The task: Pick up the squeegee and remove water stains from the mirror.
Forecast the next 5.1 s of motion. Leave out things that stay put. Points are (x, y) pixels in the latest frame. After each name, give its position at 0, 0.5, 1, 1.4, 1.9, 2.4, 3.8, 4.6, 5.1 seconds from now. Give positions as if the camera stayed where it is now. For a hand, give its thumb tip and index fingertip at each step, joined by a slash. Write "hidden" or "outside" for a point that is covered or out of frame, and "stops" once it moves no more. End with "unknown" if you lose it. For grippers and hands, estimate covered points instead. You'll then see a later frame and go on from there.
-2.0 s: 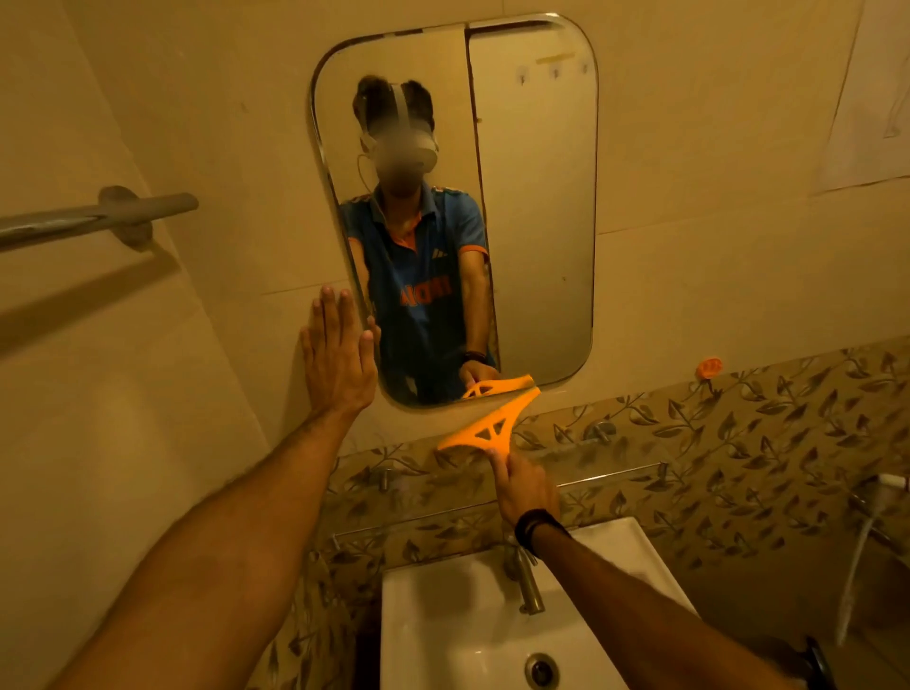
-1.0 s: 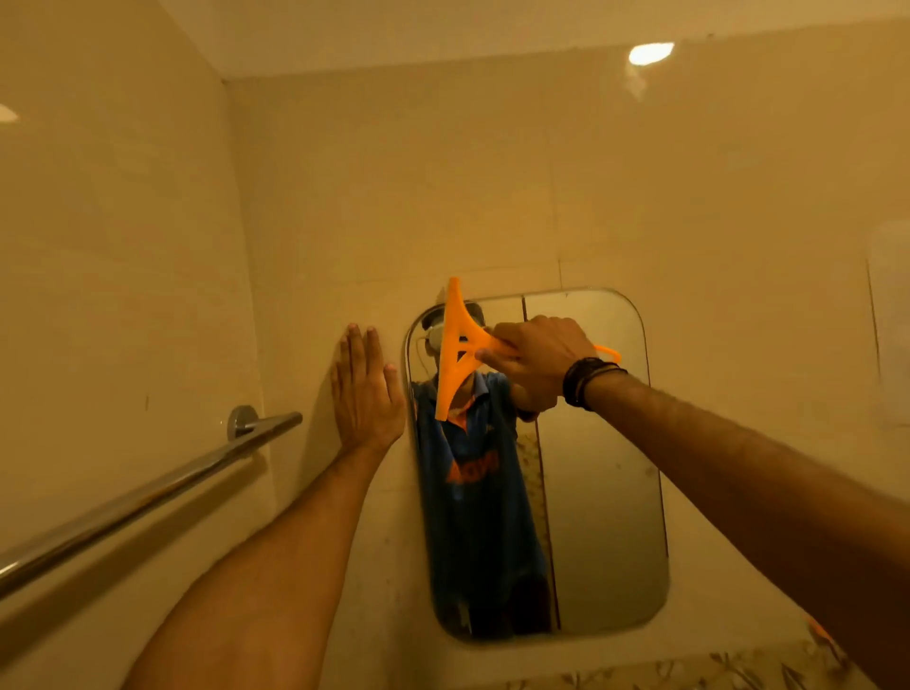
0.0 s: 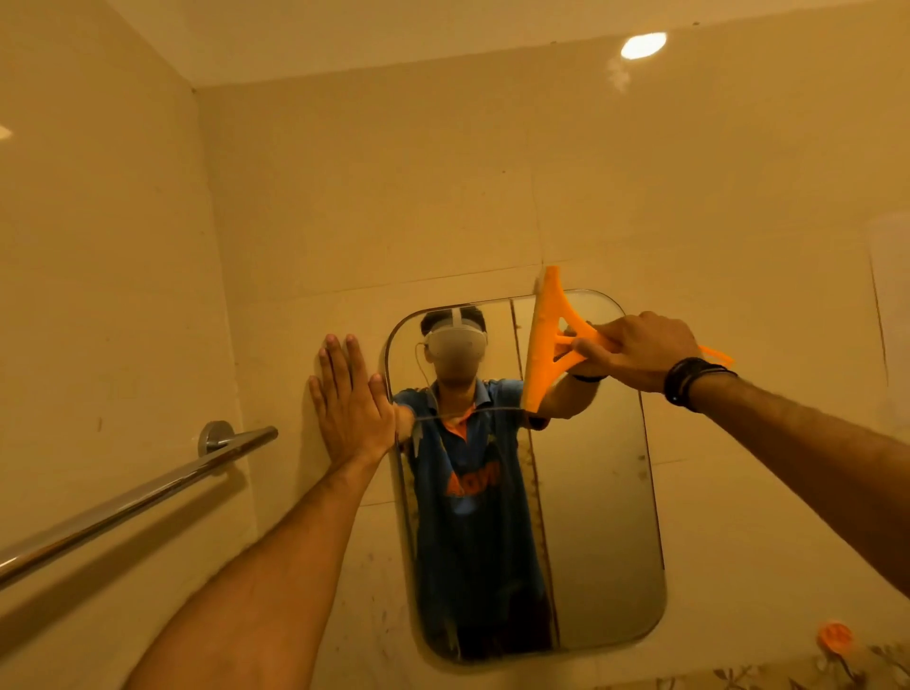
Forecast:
orange squeegee: (562, 341) (423, 369) (521, 360) (634, 366) (446, 377) (601, 375) (609, 474) (455, 518) (604, 547)
left hand: (370, 375)/(341, 342) (372, 376)/(343, 341) (370, 377)/(341, 343) (367, 374)/(336, 344) (371, 379)/(341, 343) (369, 375)/(339, 344) (378, 408)/(348, 376) (383, 429)/(350, 390) (387, 443)/(353, 408)
right hand: (575, 341)/(602, 349) (421, 373)/(474, 372) (526, 368)/(565, 365) (640, 368)/(696, 386) (442, 382)/(489, 379) (599, 381)/(648, 393) (616, 482)/(671, 508) (453, 533)/(497, 538) (605, 561)/(666, 592)

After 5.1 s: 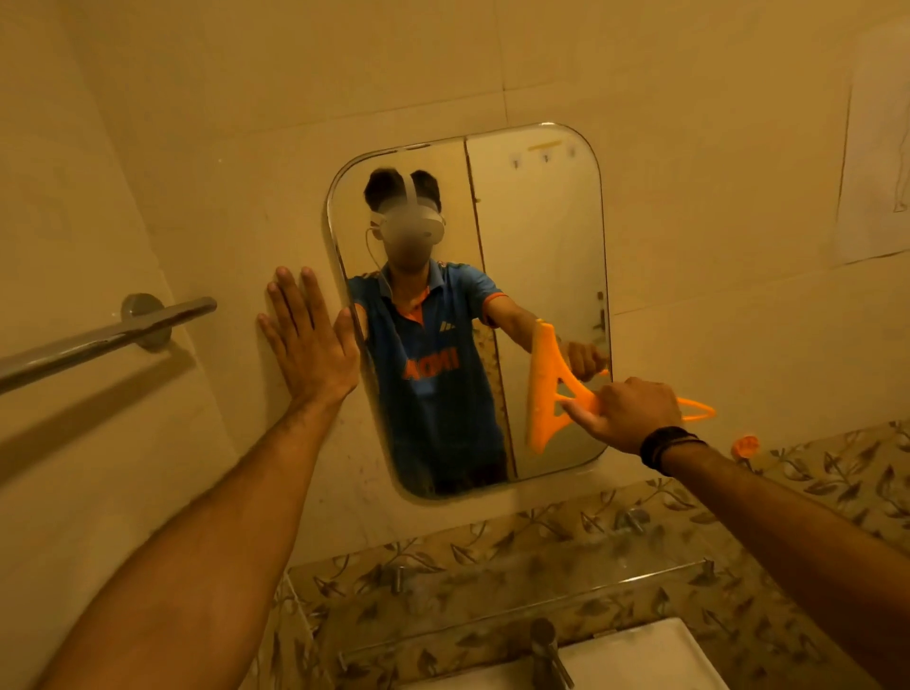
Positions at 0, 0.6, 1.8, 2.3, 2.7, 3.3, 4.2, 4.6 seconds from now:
orange squeegee: (563, 390) (422, 459) (437, 492) (568, 457) (592, 443) (589, 396) (522, 455) (510, 428)
left hand: (342, 310)/(300, 275) (351, 346)/(310, 308) (361, 378)/(320, 342) (367, 387)/(329, 358) (368, 388)/(329, 363) (371, 393)/(333, 361) (373, 443)/(337, 421) (462, 512)/(464, 519)
right hand: (563, 401)/(615, 421) (422, 470)/(470, 479) (437, 503)/(481, 511) (570, 470)/(615, 482) (596, 448)/(645, 467) (592, 406)/(641, 417) (534, 472)/(541, 510) (516, 448)/(502, 466)

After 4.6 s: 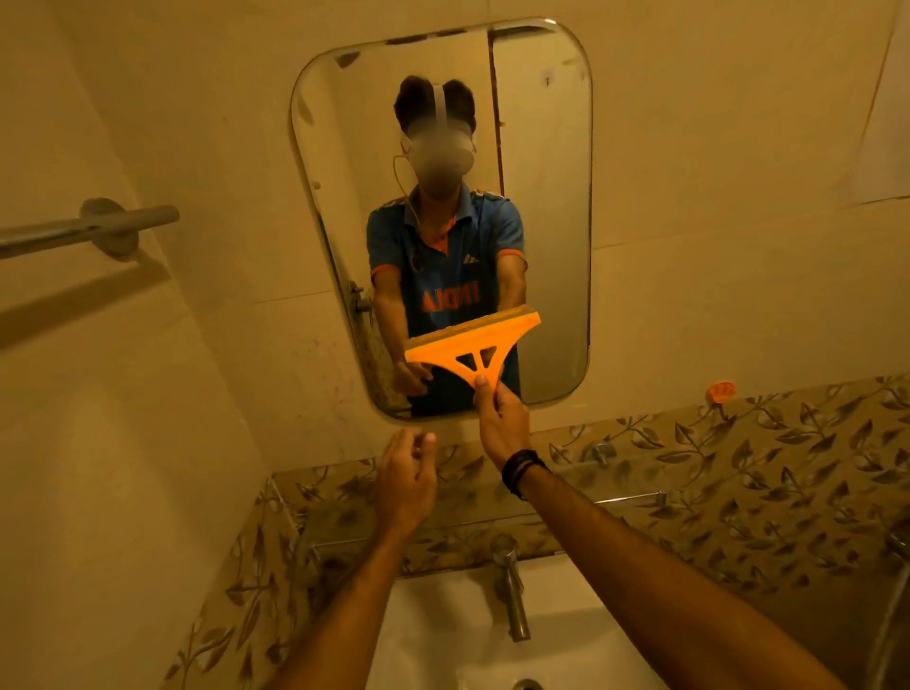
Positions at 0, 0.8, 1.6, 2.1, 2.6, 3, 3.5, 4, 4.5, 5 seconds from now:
orange squeegee: (479, 359) (487, 412) (490, 413) (484, 360) (538, 393) (571, 193) (551, 41) (568, 125) (584, 255) (586, 370)
left hand: (427, 433)/(429, 440) (508, 533)/(496, 484) (519, 519)/(529, 520) (500, 461)/(515, 467) (556, 508)/(561, 502) (577, 314)/(595, 309) (567, 170)/(586, 177) (563, 251)/(586, 248) (584, 362)/(608, 358) (598, 471)/(622, 467)
right hand: (481, 377)/(469, 395) (491, 424)/(485, 454) (491, 423)/(484, 458) (486, 374)/(475, 406) (542, 410)/(528, 440) (560, 238)/(547, 252) (565, 69)/(532, 121) (571, 173)/(552, 209) (593, 300)/(577, 331) (598, 409)/(584, 439)

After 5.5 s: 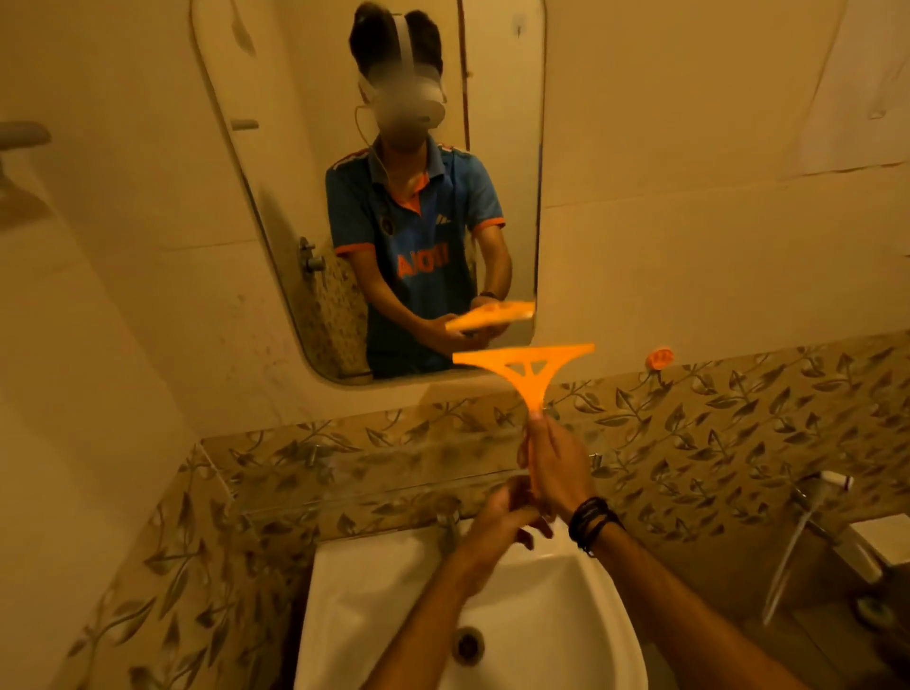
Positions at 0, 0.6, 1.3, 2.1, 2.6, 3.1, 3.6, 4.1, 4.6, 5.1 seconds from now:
orange squeegee: (528, 371) (462, 386) (427, 376) (431, 262) (417, 141) outside (504, 134) (488, 320) (458, 330) (449, 413)
left hand: (542, 503)/(549, 492) (413, 474)/(406, 467) (382, 453)/(379, 457) (363, 310)/(355, 306) (341, 196)/(310, 167) (393, 162)/(376, 159) (421, 238)/(408, 234) (407, 329)/(395, 322) (395, 383)/(384, 376) (368, 418)/(360, 414)
right hand: (536, 413)/(523, 446) (474, 422)/(467, 450) (438, 412)/(429, 444) (442, 312)/(427, 347) (431, 188)/(438, 244) (440, 40)/(440, 107) (515, 168)/(505, 220) (496, 352)/(493, 396) (468, 363)/(463, 407) (456, 425)/(452, 466)

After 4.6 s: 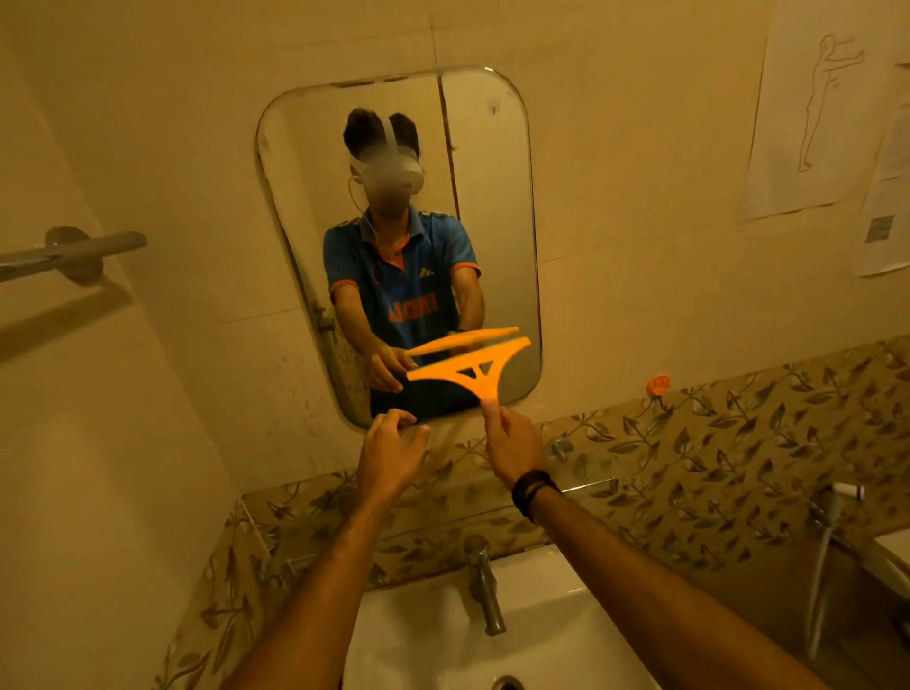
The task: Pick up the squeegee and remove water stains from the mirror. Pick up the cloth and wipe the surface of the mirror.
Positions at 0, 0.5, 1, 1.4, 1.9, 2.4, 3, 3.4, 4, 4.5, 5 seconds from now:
orange squeegee: (478, 371) (475, 448) (396, 372) (403, 379) (409, 440) (437, 428) (506, 400) (568, 456) outside outside outside
left hand: (424, 423)/(413, 419) (401, 459)/(393, 455) (384, 449)/(389, 455) (416, 488)/(429, 483) (426, 546)/(441, 554) (443, 538)/(461, 530) (477, 491)/(488, 491) (540, 547)/(542, 544) outside outside outside
right hand: (489, 399)/(488, 440) (482, 459)/(482, 498) (399, 403)/(398, 444) (403, 411)/(394, 445) (412, 467)/(408, 501) (441, 458)/(430, 495) (518, 429)/(512, 465) (567, 492)/(585, 536) outside outside outside

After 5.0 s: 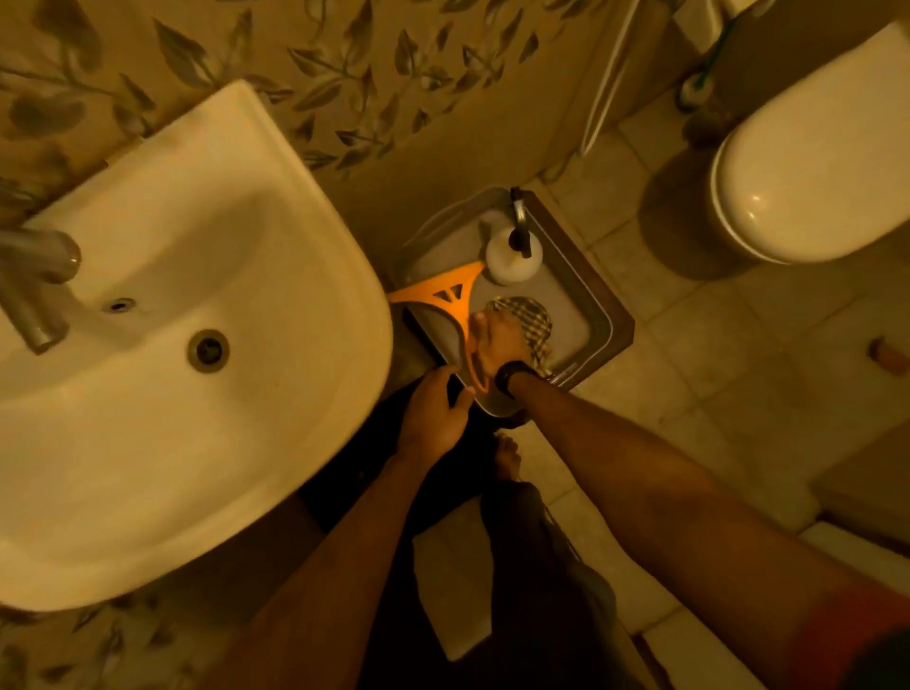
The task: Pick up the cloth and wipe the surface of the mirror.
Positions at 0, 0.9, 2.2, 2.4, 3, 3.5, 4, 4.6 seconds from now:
checked cloth: (523, 326) (513, 302) hidden hidden hidden hidden hidden hidden
left hand: (468, 387)/(455, 368) (472, 316)/(470, 306) unknown
right hand: (482, 316)/(480, 330) (544, 290)/(515, 272) unknown

